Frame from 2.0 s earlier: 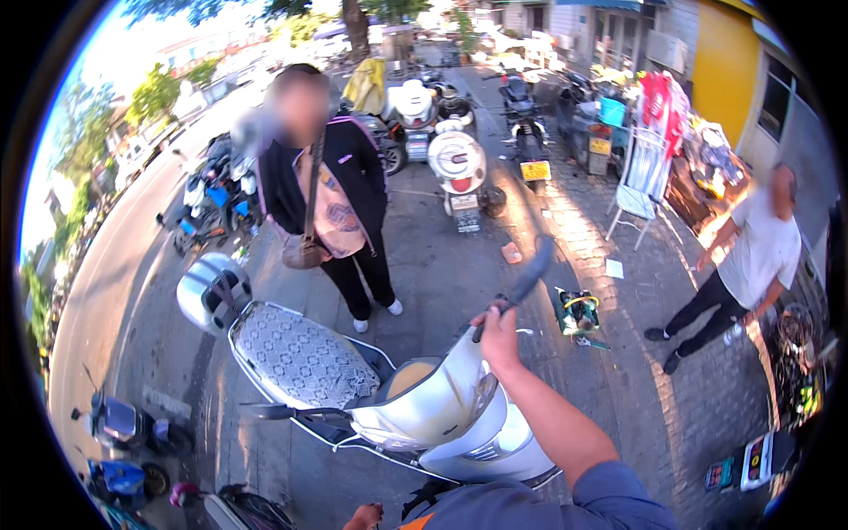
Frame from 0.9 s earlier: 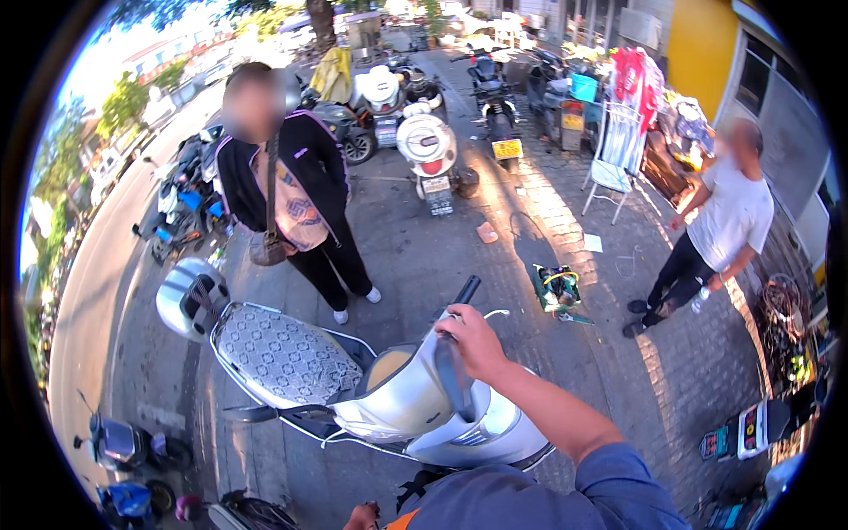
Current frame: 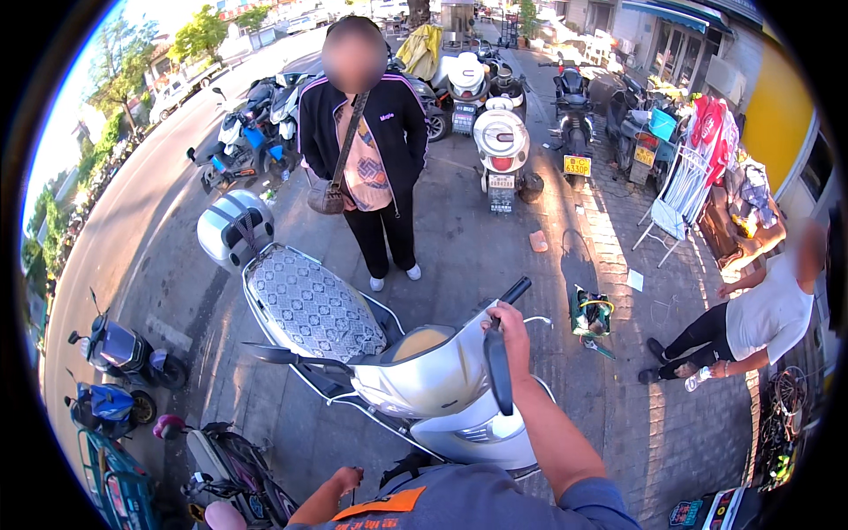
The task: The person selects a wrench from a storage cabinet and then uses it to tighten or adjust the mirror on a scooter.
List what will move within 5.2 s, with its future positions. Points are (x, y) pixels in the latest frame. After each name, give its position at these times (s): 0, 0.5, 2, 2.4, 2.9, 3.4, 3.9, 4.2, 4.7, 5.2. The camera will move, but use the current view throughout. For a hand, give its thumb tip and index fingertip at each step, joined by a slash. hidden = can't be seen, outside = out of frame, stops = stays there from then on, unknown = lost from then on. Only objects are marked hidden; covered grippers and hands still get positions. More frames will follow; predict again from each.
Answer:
black rearview mirror: (498, 368) (519, 227) (460, 226) (424, 259) (485, 371) (504, 230) (412, 266) (408, 302) (490, 366) (483, 214)
left hand: (363, 470)/(363, 481) (368, 472)/(369, 483) (388, 431)/(380, 438) (394, 427)/(387, 432) (381, 444)/(375, 447) (379, 446)/(373, 448) (367, 463)/(362, 463) (358, 479)/(354, 478) (378, 455)/(372, 457) (364, 469)/(361, 478)
right hand: (486, 325)/(491, 310) (500, 284)/(504, 279) (481, 287)/(488, 269) (476, 304)/(479, 288) (491, 331)/(494, 313) (489, 289)/(497, 278) (473, 310)/(472, 298) (477, 311)/(470, 305) (484, 327)/(494, 306) (491, 291)/(493, 287)

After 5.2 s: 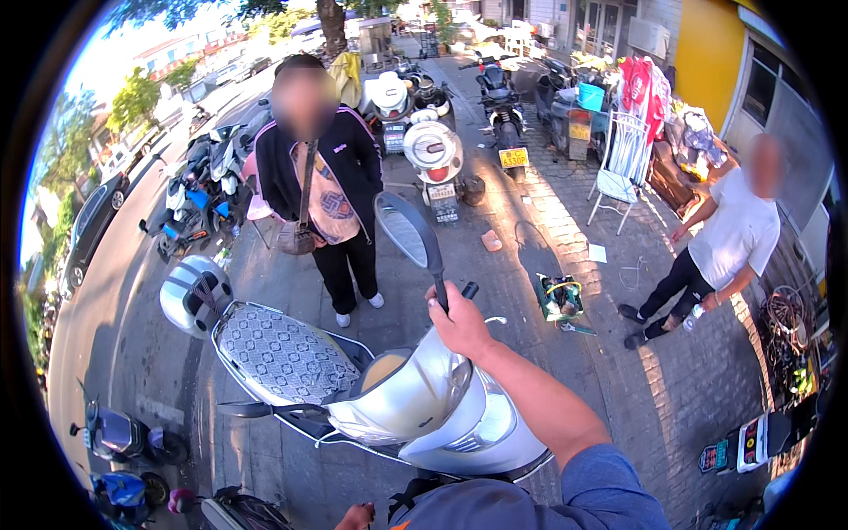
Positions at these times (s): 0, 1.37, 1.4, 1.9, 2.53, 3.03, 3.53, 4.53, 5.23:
black rearview mirror: (408, 233) (391, 513) (390, 512) (367, 453) (384, 414) hidden hidden hidden hidden
left hand: (372, 502)/(373, 511) outside outside (373, 528)/(372, 529) (366, 528)/(364, 527) (368, 526)/(366, 525) (336, 506)/(345, 514) (332, 518)/(331, 516) outside
right hand: (434, 305)/(435, 301) outside outside (372, 476)/(379, 476) (386, 437)/(393, 430) (373, 501)/(379, 500) outside/(379, 524) outside outside

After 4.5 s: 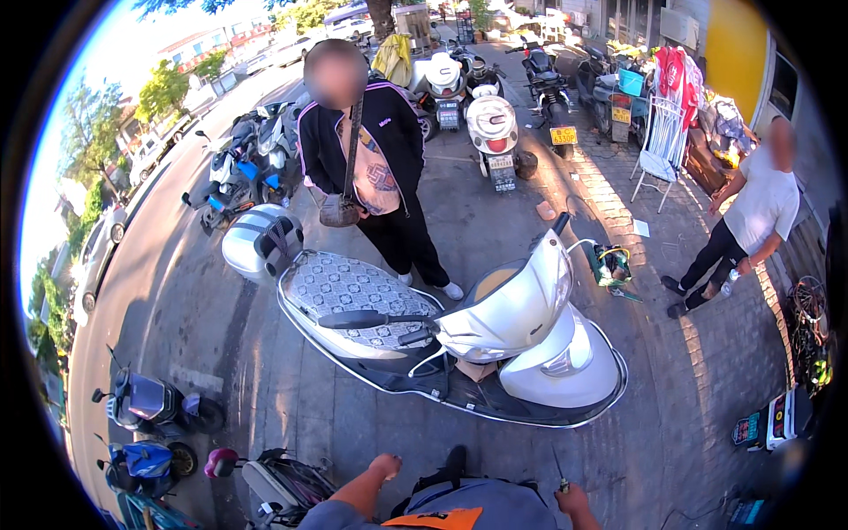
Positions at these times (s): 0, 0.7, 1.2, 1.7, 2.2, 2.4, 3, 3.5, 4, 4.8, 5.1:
small silver wrench: hidden (532, 471) (591, 431) (642, 386) (637, 420) (640, 435) (646, 352) (640, 271) (631, 244) (596, 216) (600, 219)
screwdriver with pale yellow handle: (562, 480) (603, 515) (653, 495) (697, 432) (712, 375) (703, 348) (660, 284) (592, 245) (568, 245) (528, 210) (475, 193)
left hand: (401, 468)/(397, 467) (536, 474)/(525, 474) (548, 455)/(536, 458) (650, 385)/(641, 396) (644, 415)/(641, 426) (643, 432)/(644, 442) (629, 310)/(633, 319) (636, 263)/(641, 264) (623, 237)/(625, 235) (589, 211)/(595, 216) (658, 214)/(663, 237)
right hand: (556, 495)/(565, 493) (597, 524)/(601, 524) (649, 501)/(651, 502) (694, 439)/(697, 439) (714, 382)/(715, 381) (709, 354)/(707, 352) (665, 287)/(661, 285) (603, 245)/(599, 246) (574, 240)/(570, 241) (531, 205)/(525, 208) (484, 189)/(480, 194)

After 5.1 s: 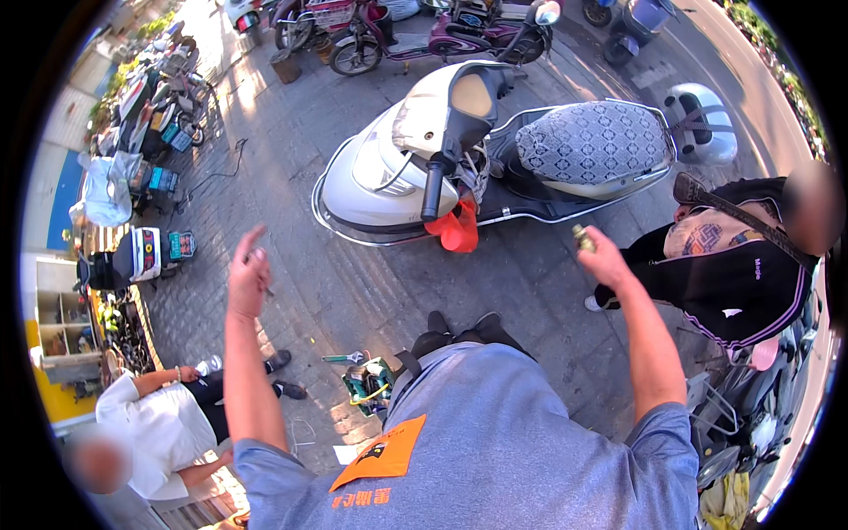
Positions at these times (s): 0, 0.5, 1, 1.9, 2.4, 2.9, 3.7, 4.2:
small silver wrench: (384, 334) (370, 321) (376, 268) hidden hidden hidden hidden hidden
screwdriver with pale yellow handle: (582, 237) (529, 300) (514, 283) (513, 189) (501, 188) (500, 188) (503, 180) (509, 182)
left hand: (270, 254)/(268, 233) (382, 323)/(377, 324) (394, 262)/(393, 267) (429, 184)/(410, 174) (431, 180)/(412, 174) (434, 186)/(415, 175) (440, 192)/(419, 184) (442, 190)/(418, 185)
right hand: (575, 256)/(575, 247) (524, 309)/(533, 305) (521, 296)/(522, 289) (525, 202)/(514, 191) (510, 204)/(502, 192) (510, 203)/(504, 187) (515, 190)/(504, 179) (521, 175)/(515, 182)

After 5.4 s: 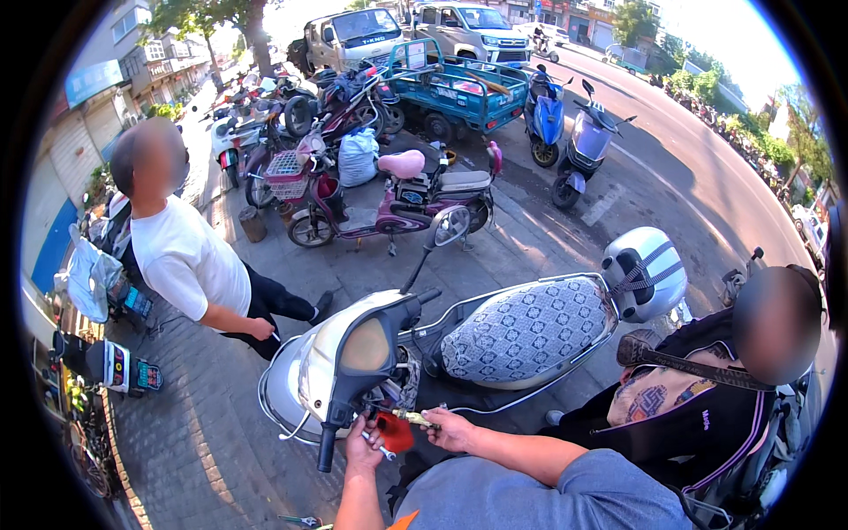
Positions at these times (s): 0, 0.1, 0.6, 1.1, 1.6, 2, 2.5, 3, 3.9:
small silver wrench: (379, 447) (382, 439) (383, 437) (383, 435) (388, 432) (386, 431) (385, 431) (379, 428) (376, 422)
left hand: (358, 417)/(364, 417) (361, 410)/(367, 409) (357, 404)/(363, 403) (357, 402)/(363, 402) (358, 402)/(364, 402) (357, 401)/(362, 402) (356, 403)/(361, 402) (351, 407)/(355, 405) (349, 401)/(356, 397)

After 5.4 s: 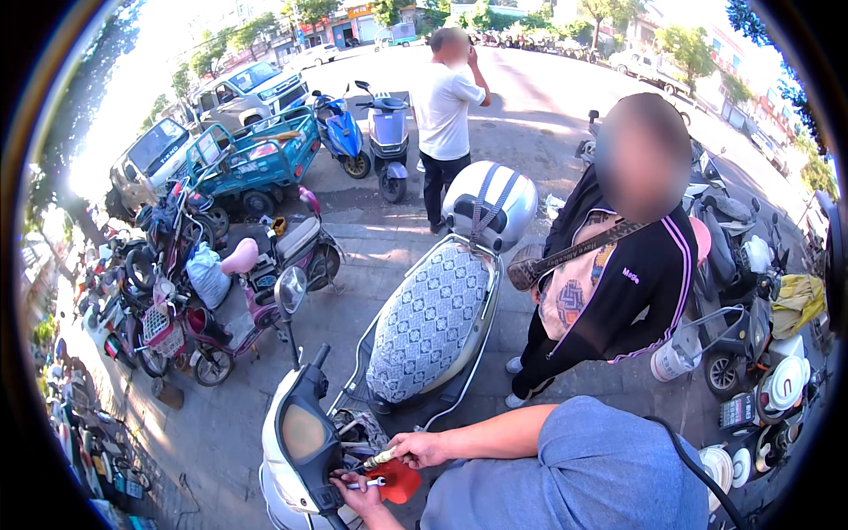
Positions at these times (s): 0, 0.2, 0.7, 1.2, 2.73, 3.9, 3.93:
small silver wrench: (368, 482) (368, 486) (367, 484) (367, 484) (357, 511) (357, 521) (357, 519)
left hand: (329, 480)/(333, 473) (329, 480)/(334, 473) (330, 486)/(330, 479) (329, 483)/(327, 475) (313, 504)/(321, 489) (310, 511)/(320, 502) (311, 510)/(321, 500)

